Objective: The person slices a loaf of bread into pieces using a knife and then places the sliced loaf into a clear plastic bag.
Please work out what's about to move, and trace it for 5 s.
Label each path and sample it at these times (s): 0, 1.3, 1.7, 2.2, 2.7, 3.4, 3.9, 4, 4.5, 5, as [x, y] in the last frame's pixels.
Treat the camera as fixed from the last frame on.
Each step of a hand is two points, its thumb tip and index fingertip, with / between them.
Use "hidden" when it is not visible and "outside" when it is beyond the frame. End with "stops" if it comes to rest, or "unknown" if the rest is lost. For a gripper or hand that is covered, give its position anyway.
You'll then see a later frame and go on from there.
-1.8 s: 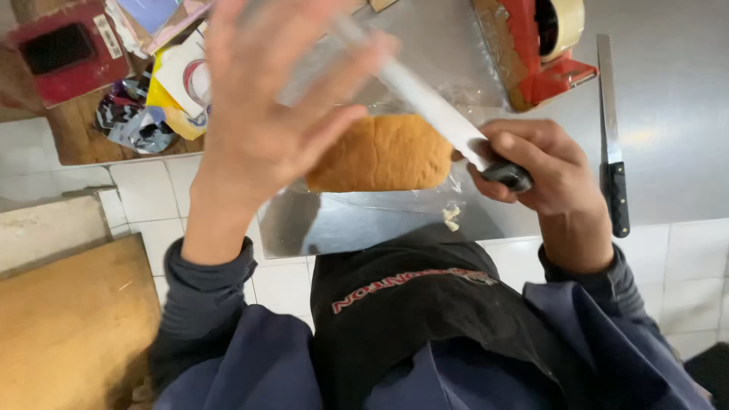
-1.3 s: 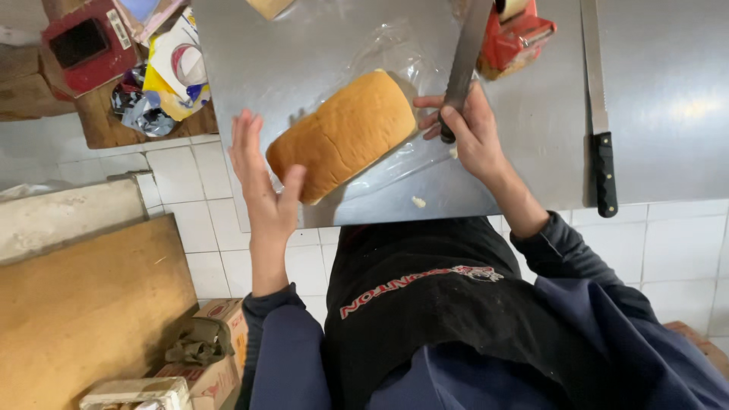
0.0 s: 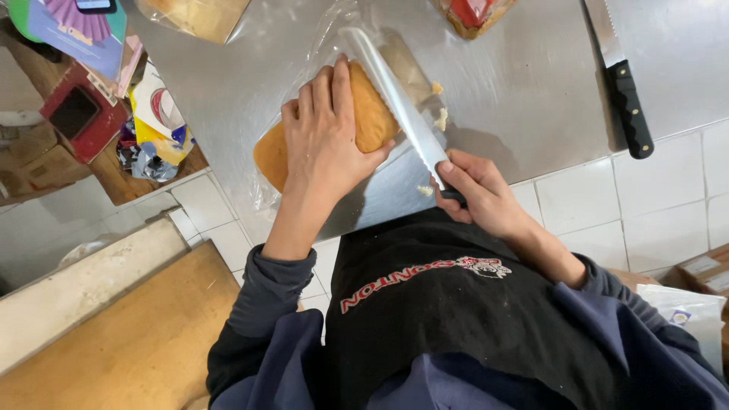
loaf of bread: [325, 128] [349, 101] [350, 102] [341, 115] [333, 126] [328, 131] [323, 132] [322, 133] [320, 133] [316, 129]
wide serrated bread knife: [404, 114] [407, 110] [398, 129] [394, 115] [401, 123] [403, 127] [401, 123] [396, 113] [387, 107] [381, 130]
left hand: [397, 148]/[341, 65] [396, 140]/[347, 59] [400, 143]/[348, 58] [396, 141]/[341, 70] [393, 145]/[340, 80] [391, 146]/[341, 90] [387, 145]/[341, 92] [385, 144]/[344, 95] [389, 145]/[334, 78] [382, 156]/[317, 80]
right hand: [443, 169]/[442, 194] [451, 161]/[451, 187] [457, 201]/[439, 176] [450, 194]/[448, 186] [439, 193]/[444, 187] [444, 192]/[452, 194] [436, 190]/[444, 188] [429, 176]/[434, 152] [426, 170]/[429, 145] [413, 177]/[413, 200]

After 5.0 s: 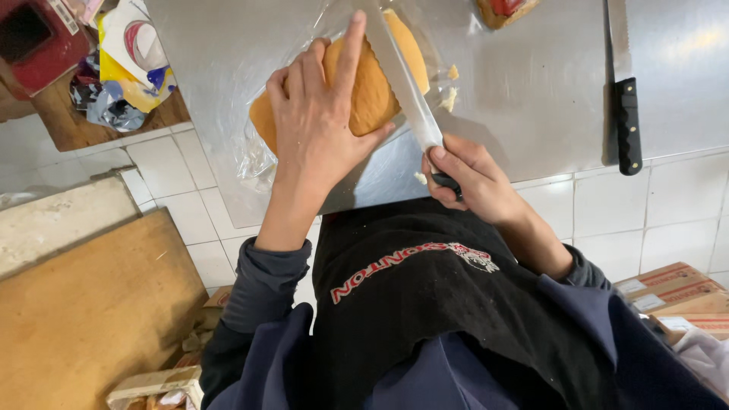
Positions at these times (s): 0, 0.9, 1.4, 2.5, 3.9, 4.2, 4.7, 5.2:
loaf of bread: [339, 87] [334, 86] [326, 87] [320, 91] stops
wide serrated bread knife: [410, 100] [406, 102] [400, 102] [387, 108] [381, 125] [381, 123] [382, 121] [374, 126]
left hand: [398, 132]/[357, 27] [393, 129]/[328, 36] [390, 129]/[326, 47] [378, 141]/[325, 51] [376, 140]/[326, 54] [373, 142]/[327, 54] [377, 143]/[315, 51] [371, 143]/[307, 63]
right hand: [436, 155]/[430, 180] [433, 167]/[449, 168] [424, 169]/[439, 169] [401, 176]/[407, 155] [413, 172]/[398, 200] [413, 172]/[399, 198] [415, 171]/[401, 198] [404, 192]/[417, 205]

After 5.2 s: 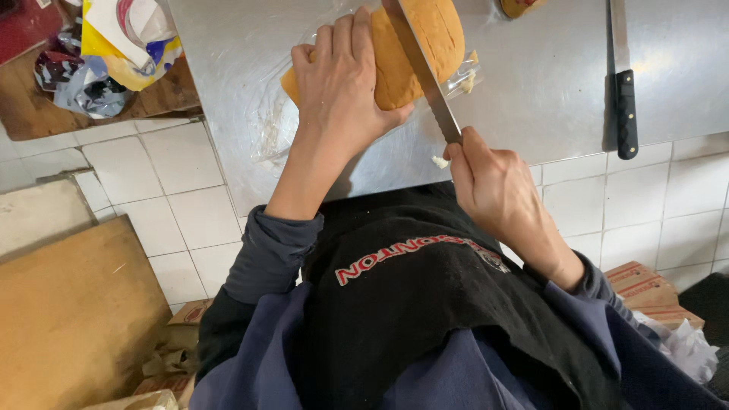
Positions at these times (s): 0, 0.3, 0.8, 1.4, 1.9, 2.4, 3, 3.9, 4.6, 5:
wide serrated bread knife: [431, 89] [428, 84] [428, 97] [420, 75] [438, 83] [408, 88] [406, 89] [403, 90] [394, 81] [393, 80]
left hand: [415, 113]/[366, 20] [414, 111]/[363, 22] [417, 111]/[362, 21] [415, 104]/[367, 17] [398, 134]/[342, 17] [395, 127]/[376, 29] [394, 125]/[374, 27] [390, 121]/[338, 37] stops
right hand: [456, 158]/[469, 171] [457, 154]/[469, 168] [458, 181]/[468, 189] [437, 142]/[453, 146] [469, 151]/[457, 163] [441, 139]/[427, 168] [436, 138]/[422, 167] [432, 158]/[445, 171] [414, 147]/[429, 152] [416, 151]/[430, 155]

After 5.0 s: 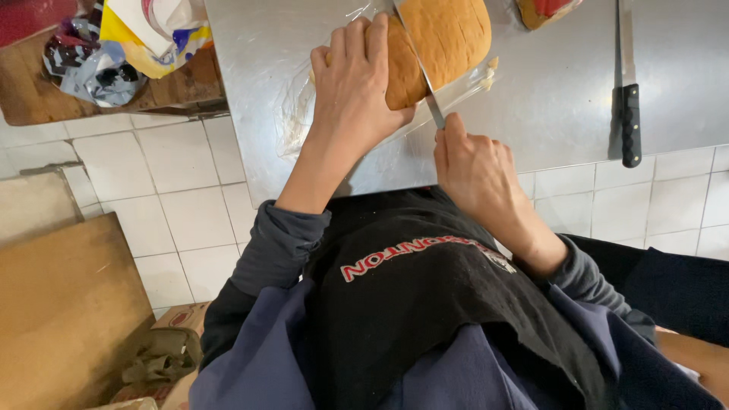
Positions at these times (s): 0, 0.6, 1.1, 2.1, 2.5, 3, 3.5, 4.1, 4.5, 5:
loaf of bread: [406, 52] [407, 37] stops
wide serrated bread knife: [425, 75] [471, 47] [423, 66] [421, 68] [422, 65] [414, 66] [408, 57] [408, 56] [400, 69] [398, 76]
left hand: [415, 113]/[382, 27] [406, 110]/outside [405, 106]/outside [399, 106]/outside [401, 106]/outside [398, 101]/[356, 8] [401, 99]/[356, 7] [410, 111]/outside [389, 117]/[355, 3] [388, 114]/[368, 17]
right hand: [442, 144]/[456, 149] [486, 122]/[467, 137] [448, 119]/[434, 146] [448, 117]/[434, 144] [448, 116]/[435, 142] [436, 128]/[442, 141] [423, 121]/[435, 123] [432, 124]/[440, 135] [427, 124]/[414, 149] [424, 127]/[412, 151]

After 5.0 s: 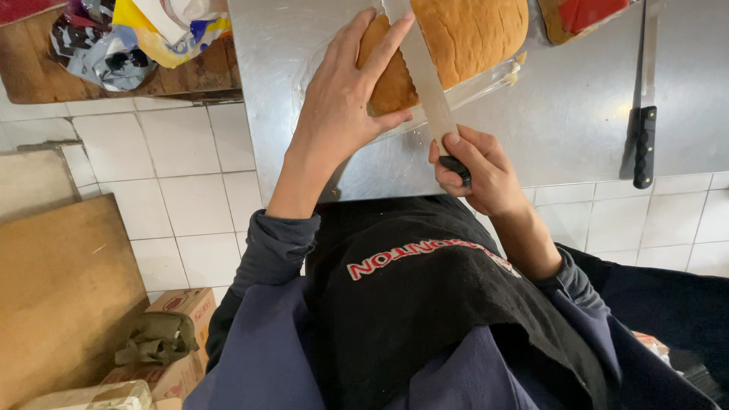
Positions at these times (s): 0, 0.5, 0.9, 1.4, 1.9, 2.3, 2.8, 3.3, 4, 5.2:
wide serrated bread knife: [428, 87] [428, 85] [428, 83] [423, 79] [415, 75] [415, 78] [451, 77] [412, 94] stops
left hand: [413, 123]/[406, 27] [411, 124]/[408, 25] [414, 130]/[394, 13] [401, 126]/[368, 22] [405, 122]/[365, 16] [407, 122]/[371, 25] [396, 127]/[350, 27] [390, 127]/[371, 40] [393, 126]/[378, 35] [393, 123]/[356, 38]
right hand: [450, 140]/[435, 164] [451, 139]/[436, 164] [448, 140]/[432, 163] [440, 145]/[448, 155] [427, 145]/[440, 145] [427, 147]/[441, 152] [470, 145]/[450, 164] [435, 147]/[419, 171] [435, 147]/[418, 170] [427, 162]/[439, 169]

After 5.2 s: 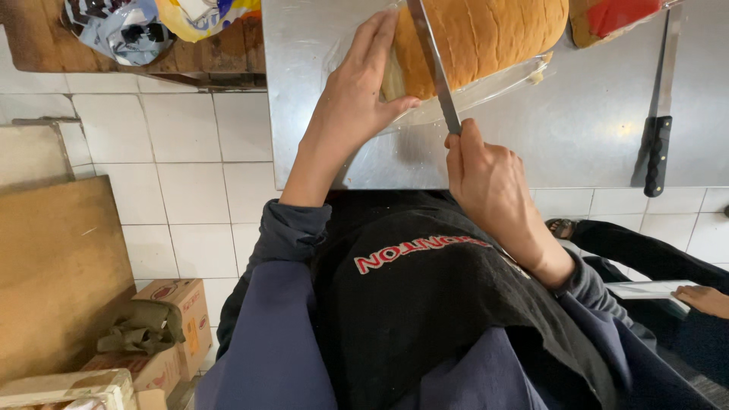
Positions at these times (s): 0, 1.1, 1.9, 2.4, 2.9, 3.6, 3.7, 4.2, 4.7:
loaf of bread: [476, 39] [478, 33] [478, 23] [455, 22] [478, 11] [506, 34] [498, 37] [483, 35] [483, 34]
wide serrated bread knife: [440, 80] [433, 80] outside outside outside stops
long narrow knife with riveted black handle: [665, 100] [665, 100] [665, 100] [665, 100] [665, 100] [671, 90] [648, 100] [565, 105] [563, 104]
left hand: [421, 109]/[395, 16] [420, 103]/[397, 15] [428, 104]/[405, 2] [412, 62]/outside outside [564, 92]/outside [556, 90]/outside [542, 81]/outside [536, 83]/outside
right hand: [453, 149]/[465, 157] [447, 158]/[457, 156] outside outside outside [713, 150]/[688, 132] [688, 165]/[655, 159] [617, 171]/[575, 183] [612, 161]/[575, 172]

